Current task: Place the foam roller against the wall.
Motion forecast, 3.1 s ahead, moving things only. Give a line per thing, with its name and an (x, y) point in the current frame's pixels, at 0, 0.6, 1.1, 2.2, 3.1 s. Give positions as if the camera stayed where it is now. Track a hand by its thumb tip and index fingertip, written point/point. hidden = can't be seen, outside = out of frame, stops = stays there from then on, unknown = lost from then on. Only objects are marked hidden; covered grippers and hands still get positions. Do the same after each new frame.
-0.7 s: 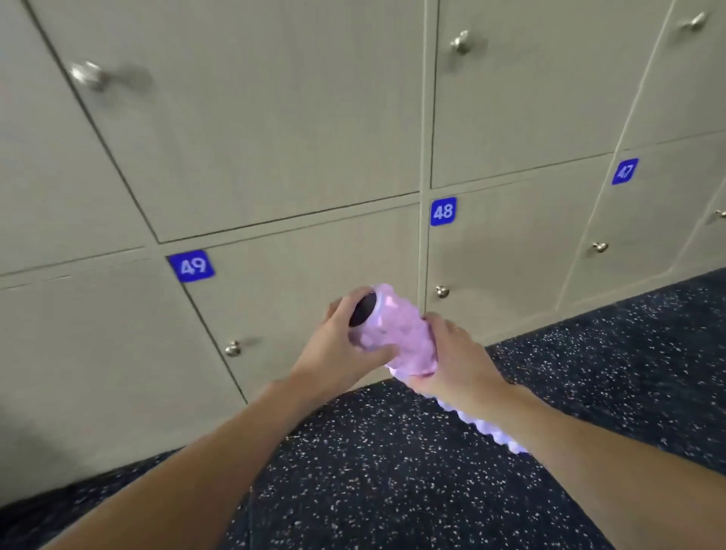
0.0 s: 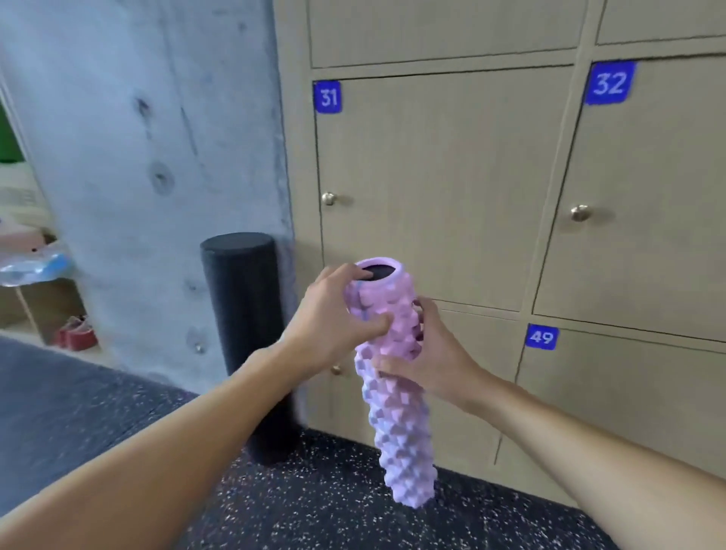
pink-purple knobbly foam roller: (395, 383) (165, 316) (127, 253) (171, 297) (195, 296)
left hand: (385, 318)/(378, 278) (172, 293)/(155, 252) (131, 247)/(128, 232) (176, 297)/(195, 285) (191, 302)/(206, 290)
right hand: (377, 360)/(398, 312) (159, 304)/(184, 279) (112, 246)/(156, 230) (171, 294)/(189, 276) (180, 294)/(204, 284)

